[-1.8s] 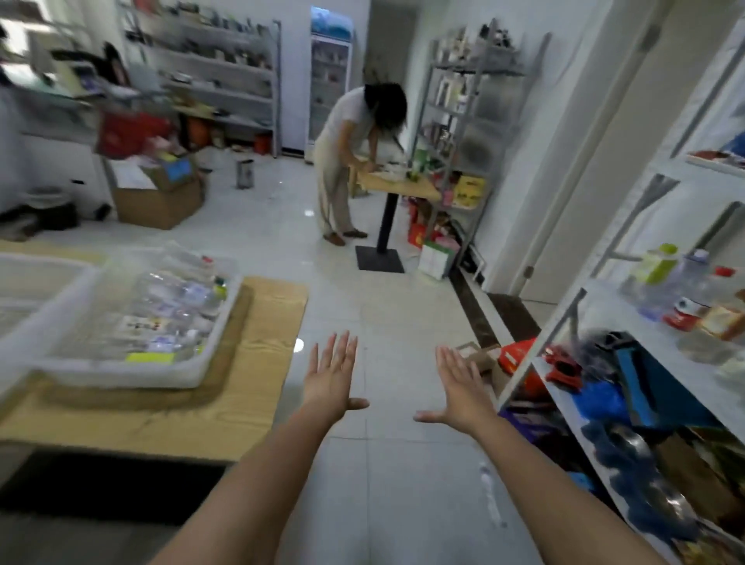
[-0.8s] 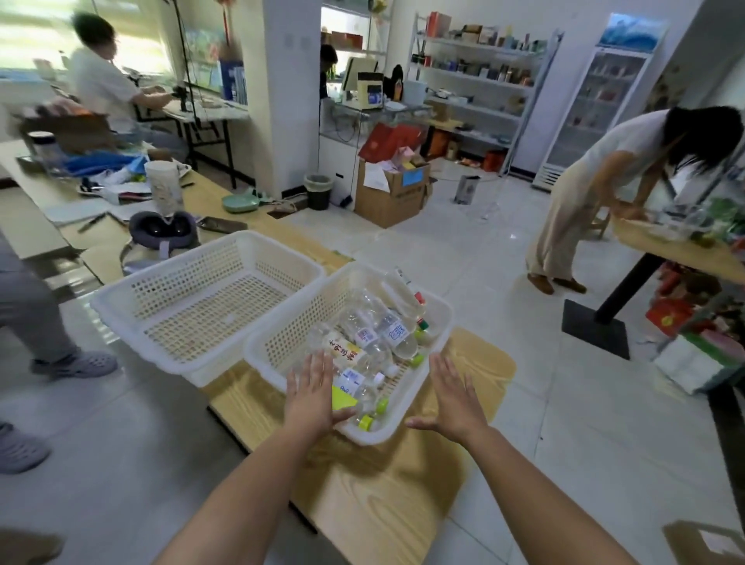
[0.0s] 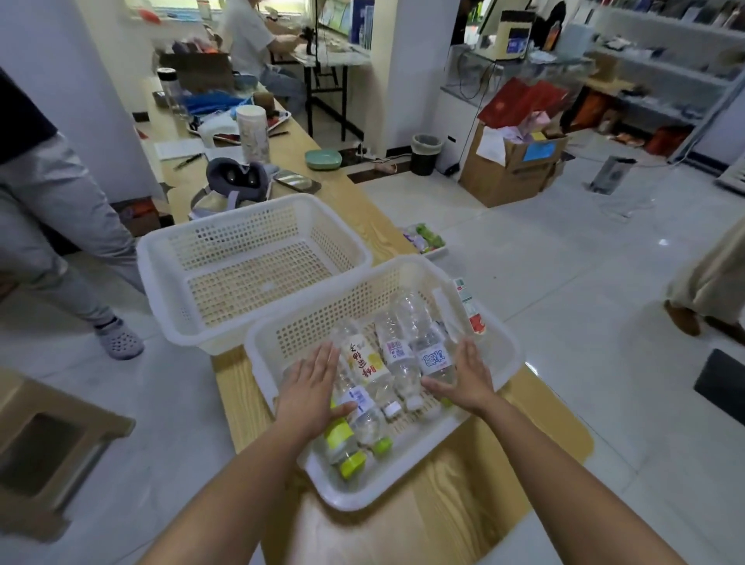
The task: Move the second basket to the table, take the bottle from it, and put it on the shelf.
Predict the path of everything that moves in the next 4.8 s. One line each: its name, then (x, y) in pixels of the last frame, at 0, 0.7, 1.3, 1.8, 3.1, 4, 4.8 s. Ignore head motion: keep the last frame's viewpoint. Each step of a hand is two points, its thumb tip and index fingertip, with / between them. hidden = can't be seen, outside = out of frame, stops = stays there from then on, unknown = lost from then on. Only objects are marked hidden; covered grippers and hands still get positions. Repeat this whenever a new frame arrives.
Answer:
white-capped tea bottle with green neck band: (461, 310) (461, 310) (451, 318) (435, 316) (351, 341) (449, 389) hidden
green-capped water bottle with pale label: (427, 346) (427, 346) (427, 346) (422, 350) (430, 393) (526, 481) hidden
left hand: (357, 397)/(331, 341) (412, 320)/(417, 266) (425, 308)/(446, 280) (412, 311)/(419, 277) (345, 336)/(347, 356) (400, 421)/(448, 417) unknown
right hand: (417, 380)/(463, 335) (419, 355)/(467, 311) (413, 361)/(458, 317) (418, 368)/(453, 326) (404, 372)/(454, 398) (472, 474)/(496, 465) unknown

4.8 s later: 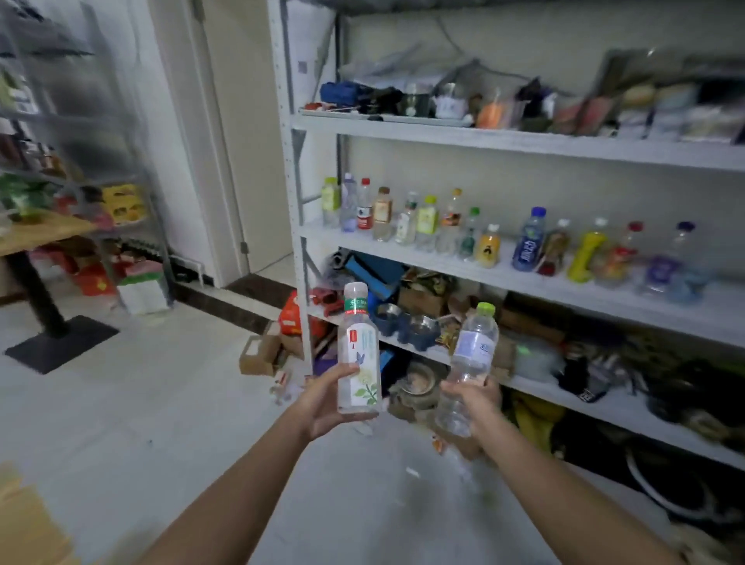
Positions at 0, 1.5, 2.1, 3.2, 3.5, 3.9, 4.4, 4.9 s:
white-capped tea bottle with green neck band: (357, 352) (690, 302) (736, 282) outside outside stops
green-capped water bottle with pale label: (469, 367) (741, 350) outside outside outside outside outside outside
left hand: (361, 371)/(366, 367) (687, 329)/(679, 328) (744, 310)/(735, 298) (736, 316)/(712, 296) (725, 311)/(701, 291) (742, 315)/(709, 301) (735, 315)/(707, 301) (734, 313)/(700, 299)
right hand: (439, 387)/(466, 376) (706, 377)/outside outside outside outside outside outside outside

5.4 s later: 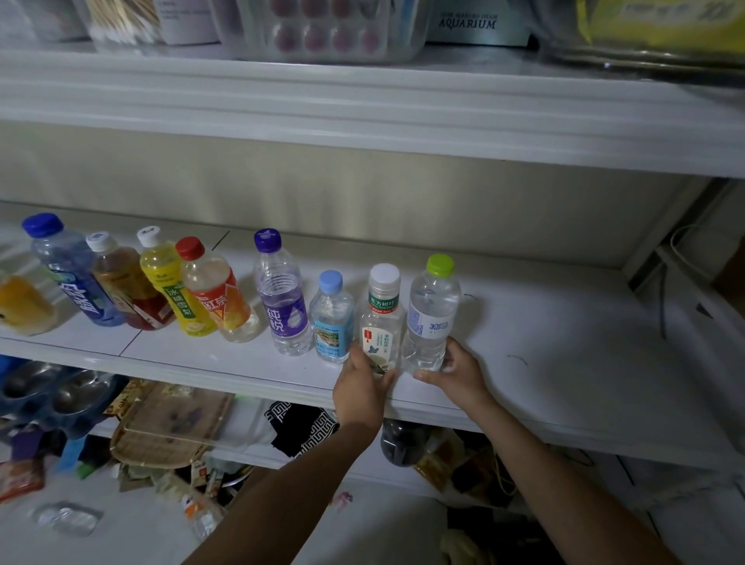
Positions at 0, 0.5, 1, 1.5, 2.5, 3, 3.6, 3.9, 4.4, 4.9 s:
white-capped tea bottle with green neck band: (381, 323) (378, 321) (362, 331) stops
green-capped water bottle with pale label: (430, 316) (426, 316) (386, 326) stops
left hand: (393, 365)/(360, 348) (395, 366)/(359, 344) (257, 454)/(247, 390) outside unknown
right hand: (413, 376)/(426, 343) (396, 373)/(432, 352) (277, 463)/(364, 418) outside unknown

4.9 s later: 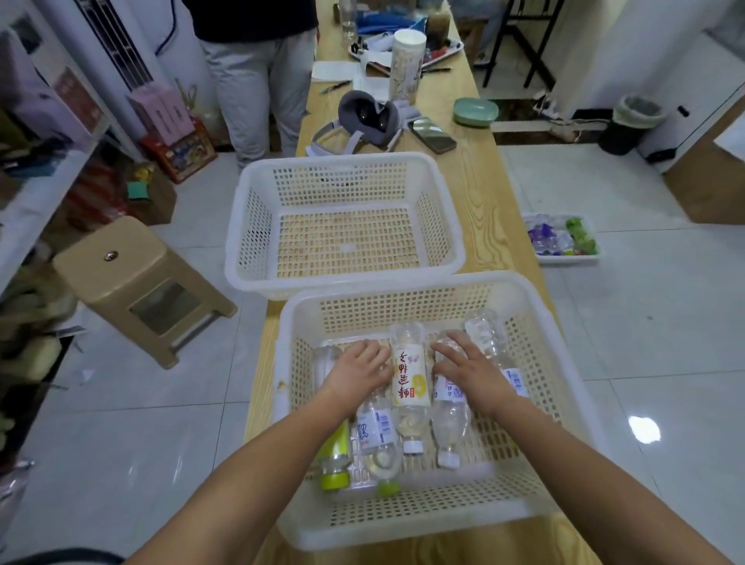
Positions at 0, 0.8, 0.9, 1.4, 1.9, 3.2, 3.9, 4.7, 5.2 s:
green-capped water bottle with blue lettering: (375, 424) (359, 328) (345, 324) (378, 370) outside hidden hidden hidden hidden
white-capped clear water bottle: (448, 398) (457, 386) (452, 388) (445, 465) outside hidden hidden hidden hidden
left hand: (353, 382)/(390, 355) (366, 377)/(347, 341) (358, 375)/(342, 347) (387, 435)/(374, 395) outside unknown
right hand: (482, 402)/(443, 379) (450, 378)/(436, 364) (430, 381)/(430, 375) (408, 475)/(422, 416) outside unknown

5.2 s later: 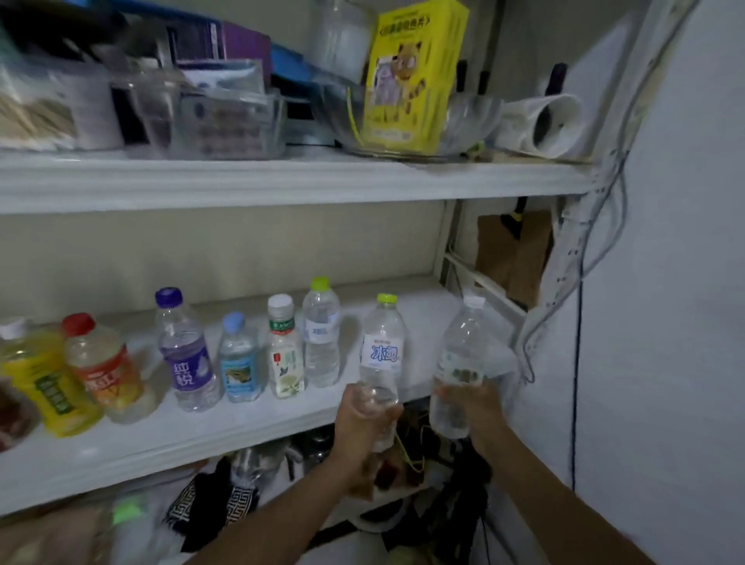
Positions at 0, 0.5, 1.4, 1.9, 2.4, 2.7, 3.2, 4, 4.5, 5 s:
green-capped water bottle with blue lettering: (380, 367) (366, 323) (375, 337) (372, 333) (371, 335) (363, 331) (363, 330) hidden hidden hidden
white-capped clear water bottle: (460, 367) (419, 337) (406, 323) (402, 325) (401, 326) (398, 327) (395, 326) hidden hidden hidden
left hand: (403, 409)/(376, 394) (398, 348)/(365, 350) (397, 362)/(363, 352) (395, 358)/(367, 347) (391, 369)/(361, 353) (377, 365)/(351, 352) (376, 365)/(342, 351) outside unknown
right hand: (431, 385)/(443, 376) (401, 365)/(412, 341) (390, 357)/(393, 341) (389, 352)/(389, 340) (393, 371)/(400, 349) (392, 370)/(399, 349) (389, 369)/(395, 350) outside/(77, 538) unknown

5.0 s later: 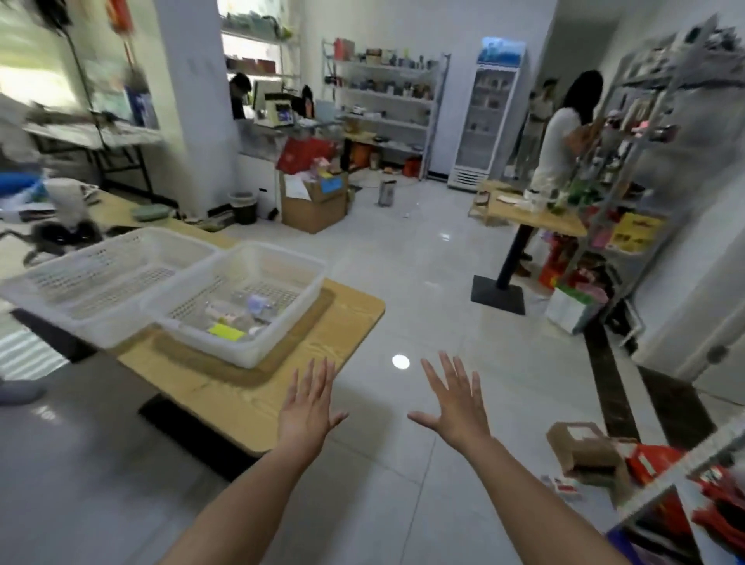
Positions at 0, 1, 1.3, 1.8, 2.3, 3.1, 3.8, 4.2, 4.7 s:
white-capped bottle with white, yellow and red label: (228, 315) (228, 315) (228, 315) (228, 315) (228, 315) (237, 323) (237, 288) (217, 288) (220, 284)
green-capped water bottle with blue lettering: (258, 306) (258, 306) (258, 306) (258, 306) (258, 306) (271, 311) (268, 292) (260, 274) (262, 268)
left hand: (344, 442)/(325, 380) (274, 323)/(234, 301) (245, 315)/(215, 319) (234, 320)/(220, 299) (220, 322)/(224, 294) (221, 324)/(222, 310) (233, 296)/(219, 293) (236, 282)/(221, 300) (231, 281)/(214, 292)
right hand: (406, 412)/(427, 356) (323, 316)/(320, 274) (287, 298)/(283, 286) (264, 295)/(230, 295) (265, 296)/(232, 292) (278, 303)/(254, 301) (268, 290)/(259, 286) (263, 287)/(259, 281) (254, 271)/(260, 279)

